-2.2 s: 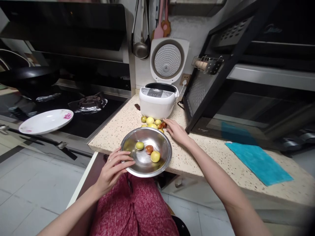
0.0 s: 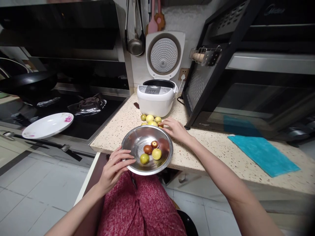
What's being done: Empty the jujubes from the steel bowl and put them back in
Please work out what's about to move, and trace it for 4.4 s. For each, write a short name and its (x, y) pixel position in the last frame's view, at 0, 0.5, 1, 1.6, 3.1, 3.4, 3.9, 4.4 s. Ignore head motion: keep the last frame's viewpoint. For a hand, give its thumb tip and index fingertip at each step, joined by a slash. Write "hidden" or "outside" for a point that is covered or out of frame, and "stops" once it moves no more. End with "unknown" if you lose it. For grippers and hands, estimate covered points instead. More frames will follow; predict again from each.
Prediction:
small yellow jujube: hidden (164, 126) (166, 125) (155, 138) (148, 143) stops
mottled red jujube: (160, 125) (160, 125) (160, 125) (160, 125) (160, 125) (162, 125) (164, 126) (155, 138)
right hand: (161, 128)/(158, 127) (164, 129)/(161, 127) (164, 128)/(163, 124) (155, 142)/(149, 139) (164, 127)/(157, 125) (165, 127)/(161, 126) (163, 129)/(162, 126) (155, 143)/(151, 139)

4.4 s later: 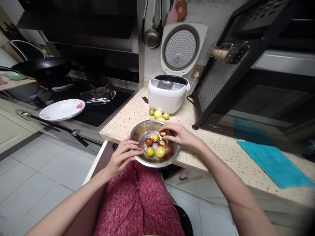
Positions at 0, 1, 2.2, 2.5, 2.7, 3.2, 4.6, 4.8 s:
yellow-green jujube: (166, 116) (166, 116) (171, 121) (167, 120) (152, 131) (145, 134) (141, 138) (141, 138)
small green jujube: (151, 112) (151, 112) (151, 112) (151, 112) (151, 112) (151, 112) (148, 121) (151, 131)
right hand: (163, 138)/(159, 134) (175, 120)/(168, 114) (171, 124)/(167, 121) (167, 124)/(163, 119) (153, 135)/(148, 130) (146, 137)/(142, 135) (149, 124)/(142, 122) (152, 136)/(144, 133)

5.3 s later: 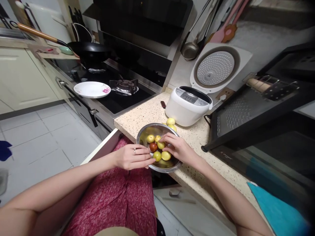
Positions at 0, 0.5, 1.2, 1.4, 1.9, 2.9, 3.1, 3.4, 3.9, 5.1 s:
steel bowl: (159, 148) (155, 152) (151, 155) (151, 155) (154, 152) stops
green jujube: (157, 156) (153, 160) (151, 164) (151, 164) (151, 160) stops
red-brown jujube: (153, 147) (144, 151) (142, 154) (142, 154) (143, 151) stops
round yellow jujube: (166, 155) (162, 157) (161, 160) stops
small yellow jujube: (158, 139) (153, 142) (151, 143) (151, 144) (153, 141) stops
yellow-green jujube: (151, 138) (144, 141) (143, 144) (143, 145) (145, 142) stops
small green jujube: (161, 144) (153, 150) (152, 152) (152, 153) (151, 149) stops
dark red jujube: hidden hidden (176, 141) (176, 140) (180, 133) (165, 153) stops
left hand: (148, 167)/(155, 163) (144, 176)/(150, 171) (141, 181)/(147, 173) (141, 181)/(147, 173) (143, 178)/(148, 170) (145, 177)/(149, 170) (145, 175)/(150, 170) (146, 176)/(152, 171) (146, 175)/(152, 171) (146, 173)/(151, 170)
right hand: (164, 147)/(158, 144) (167, 141)/(163, 142) (178, 138)/(175, 137) (177, 144)/(173, 141) (178, 137)/(176, 132) (168, 155)/(163, 154) (168, 152)/(163, 150) (170, 126)/(166, 126) (163, 127)/(161, 126) (167, 125)/(162, 121)

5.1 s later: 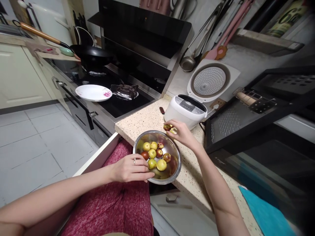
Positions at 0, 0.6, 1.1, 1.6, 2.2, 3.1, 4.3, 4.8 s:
steel bowl: (157, 157) (156, 156) (157, 157) (158, 158) (158, 158) (147, 138) (159, 152) (159, 152)
green jujube: (152, 164) (152, 164) (152, 164) (152, 164) (152, 163) (144, 146) (154, 158) (155, 160)
red-brown jujube: (145, 155) (145, 155) (145, 155) (145, 155) (146, 155) (137, 141) (148, 151) hidden
round yellow jujube: (161, 165) (161, 165) (161, 165) (161, 165) (162, 169) (153, 147) (163, 162) (163, 162)
red and yellow jujube: (159, 153) hidden hidden hidden (161, 152) (150, 134) hidden hidden
small yellow jujube: (154, 146) (154, 146) (154, 146) (154, 146) (156, 145) (144, 131) (154, 141) (153, 141)
mottled red jujube: (160, 146) (160, 146) (160, 146) (160, 146) (162, 143) (150, 129) hidden (158, 139)
yellow-green jujube: (146, 146) (146, 146) (146, 146) (146, 146) (147, 146) (135, 133) (146, 143) (146, 143)
small green jujube: (152, 153) (152, 153) (152, 153) (152, 153) (153, 152) (143, 137) (154, 148) (154, 148)
dark red jujube: (167, 157) hidden hidden hidden (168, 159) (157, 139) hidden (167, 153)
green and brown jujube: (167, 127) (159, 154) (158, 157) (159, 157) (160, 159) (151, 140) (160, 154) (160, 153)
large yellow fruit: (171, 135) (171, 135) (171, 135) (171, 135) (171, 135) (172, 134) (165, 143) (169, 144)
left hand: (149, 177)/(154, 174) (148, 176)/(153, 175) (147, 176)/(152, 176) (148, 175)/(153, 176) (145, 171)/(151, 171) (136, 153)/(145, 151) (147, 170)/(155, 167) (144, 167)/(153, 162)
right hand: (167, 131)/(163, 127) (161, 159)/(157, 155) (161, 160)/(155, 156) (161, 158)/(157, 158) (167, 146)/(162, 148) (172, 136)/(173, 135) (164, 149)/(160, 138) (175, 131)/(170, 123)

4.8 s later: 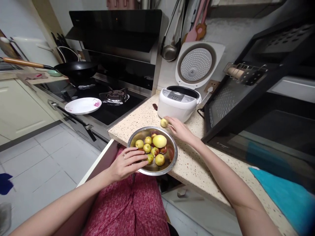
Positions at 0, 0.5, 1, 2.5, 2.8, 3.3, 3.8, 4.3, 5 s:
steel bowl: (152, 151) (152, 151) (152, 151) (152, 151) (151, 150) (153, 151) (166, 142) (175, 137) (182, 133)
green jujube: (150, 159) (150, 159) (150, 159) (150, 159) (149, 159) (148, 161) (161, 151) hidden hidden
red-brown jujube: hidden hidden hidden hidden hidden (139, 153) (153, 149) (165, 146) (168, 141)
round yellow jujube: (160, 159) (160, 159) (160, 159) (160, 159) (160, 159) (159, 160) (173, 151) (182, 145) (184, 143)
yellow-green jujube: (139, 144) (139, 144) (139, 144) (139, 144) (139, 144) (146, 142) (152, 140) hidden hidden
dark red jujube: (163, 150) (163, 150) (163, 150) (163, 150) (163, 150) (162, 150) (176, 140) (181, 130) hidden
large yellow fruit: (159, 141) (159, 141) (159, 141) (159, 141) (159, 141) (156, 141) (163, 133) (155, 132) (157, 135)
large pale yellow fruit: (164, 123) (167, 126) (165, 124) (149, 150) (149, 150) (149, 149) (159, 141) (161, 136) (158, 142)
left hand: (138, 169)/(148, 162) (138, 168)/(148, 162) (139, 167)/(147, 163) (139, 165)/(147, 162) (138, 167)/(148, 162) (144, 157)/(151, 143) (161, 149)/(161, 125) (162, 146)/(164, 124) (163, 149)/(164, 127)
right hand: (169, 125)/(163, 118) (168, 128)/(162, 122) (162, 130)/(161, 122) (159, 147)/(152, 135) (166, 134)/(164, 128) (171, 138)/(178, 151) unknown

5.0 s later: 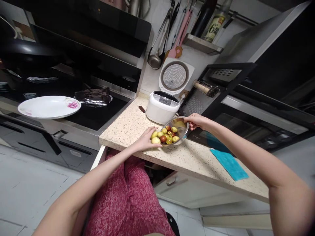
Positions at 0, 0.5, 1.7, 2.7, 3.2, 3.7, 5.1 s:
steel bowl: (175, 131) (178, 129) (184, 127) (169, 157) (170, 160) stops
yellowish speckled jujube: hidden hidden (177, 131) (177, 131) (179, 132) (173, 132) (170, 148)
left hand: (162, 147)/(159, 127) (159, 135)/(155, 124) (160, 146)/(163, 139) (150, 157)/(160, 148) (151, 158)/(159, 152) (157, 175)/(162, 150) (153, 163)/(159, 147)
right hand: (181, 123)/(189, 124) (182, 121)/(190, 120) (188, 119)/(194, 121) (181, 147)/(186, 151) (177, 132)/(177, 136) (172, 131)/(170, 126) (176, 131)/(173, 130)

